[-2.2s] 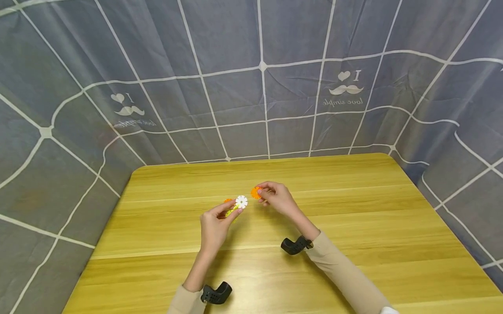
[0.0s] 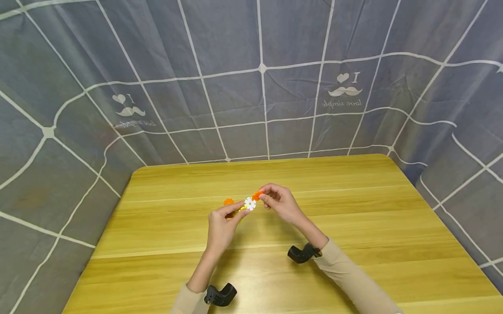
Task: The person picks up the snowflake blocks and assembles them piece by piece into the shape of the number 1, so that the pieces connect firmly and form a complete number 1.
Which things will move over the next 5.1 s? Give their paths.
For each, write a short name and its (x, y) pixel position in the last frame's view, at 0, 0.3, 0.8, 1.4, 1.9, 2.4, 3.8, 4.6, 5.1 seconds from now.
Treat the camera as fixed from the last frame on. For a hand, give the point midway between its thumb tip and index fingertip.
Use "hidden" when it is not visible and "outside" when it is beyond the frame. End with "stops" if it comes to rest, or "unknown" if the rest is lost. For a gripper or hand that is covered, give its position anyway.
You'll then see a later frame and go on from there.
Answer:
multicolored snowflake block chain: (250, 204) (251, 203) (252, 203) (254, 204) (255, 204) (255, 205) (258, 207) (259, 210) (261, 205)
dark orange snowflake block: (257, 195) (259, 194) (260, 195) (263, 195) (264, 197) (264, 197) (267, 201) stops
right hand: (256, 196) (258, 195) (258, 195) (261, 197) (262, 198) (261, 198) (265, 202) stops

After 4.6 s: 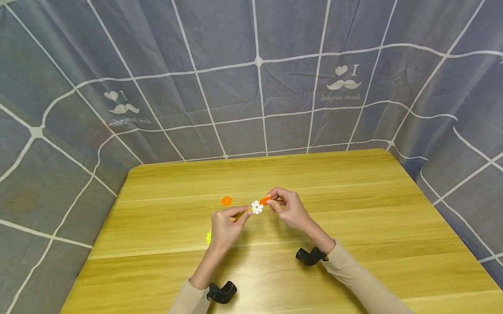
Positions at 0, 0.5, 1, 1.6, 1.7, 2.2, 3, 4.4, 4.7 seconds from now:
multicolored snowflake block chain: (257, 208) (258, 203) (258, 204) (259, 206) (259, 206) (259, 207) (258, 207) (243, 208) (231, 206)
dark orange snowflake block: (266, 201) (267, 197) (267, 198) (268, 200) (269, 200) (269, 202) (265, 202) (251, 200) (239, 198)
left hand: (250, 210) (250, 207) (250, 207) (252, 208) (252, 209) (253, 209) (251, 208) (245, 208) (233, 206)
right hand: (263, 202) (265, 199) (265, 200) (266, 202) (266, 202) (266, 204) (263, 203) (250, 201) (245, 197)

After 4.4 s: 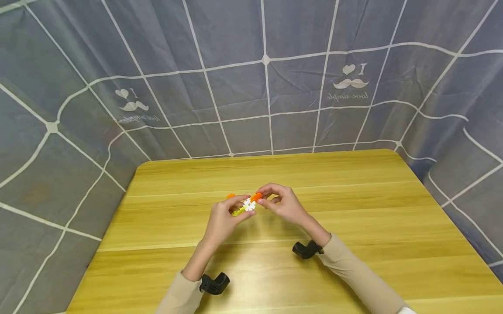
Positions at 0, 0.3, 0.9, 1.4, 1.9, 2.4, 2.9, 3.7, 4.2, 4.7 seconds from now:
multicolored snowflake block chain: (248, 205) (237, 203) (220, 200) (219, 199) (222, 200) (222, 201) (226, 201) (228, 200) stops
dark orange snowflake block: (256, 197) (244, 195) (226, 192) (224, 190) (227, 191) (229, 192) (232, 193) (235, 192) stops
light orange snowflake block: (231, 196) (231, 196) (231, 196) (231, 196) (232, 197) (234, 196) (240, 194) (250, 184) stops
left hand: (250, 206) (238, 203) (221, 200) (221, 197) (225, 197) (227, 197) (230, 198) (231, 198) stops
right hand: (255, 198) (251, 195) (235, 194) (229, 197) (230, 199) (232, 199) (240, 193) (248, 181) (247, 178) (245, 181)

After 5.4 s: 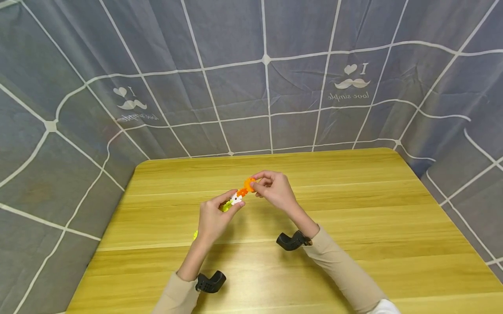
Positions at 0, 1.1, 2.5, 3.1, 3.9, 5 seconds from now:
multicolored snowflake block chain: (236, 200) (242, 199) (244, 199) (246, 201) stops
dark orange snowflake block: (242, 192) (248, 191) (250, 192) (251, 194) (252, 195) (253, 190)
left hand: (238, 197) (244, 196) (246, 196) stops
right hand: (248, 183) (255, 183) (256, 184) (257, 186) (257, 188) (258, 183)

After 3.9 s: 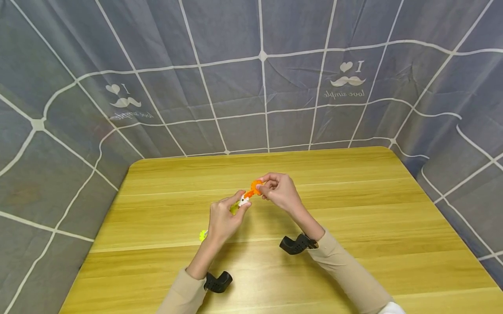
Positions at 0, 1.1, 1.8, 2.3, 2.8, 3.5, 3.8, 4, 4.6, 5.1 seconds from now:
multicolored snowflake block chain: (244, 200) (245, 196) (255, 197) (259, 196) (258, 189) (257, 181) stops
dark orange snowflake block: (249, 194) (251, 188) (260, 187) (262, 187) (259, 180) stops
light orange snowflake block: (257, 187) (258, 183) (264, 180) (265, 180) (261, 172) (256, 166) (258, 169) stops
left hand: (245, 198) (245, 194) (248, 207) (248, 211) (250, 205) (252, 196) (254, 196) (256, 196) (255, 193) (254, 191)
right hand: (255, 186) (256, 181) (262, 177) (264, 175) (266, 177) (262, 195) stops

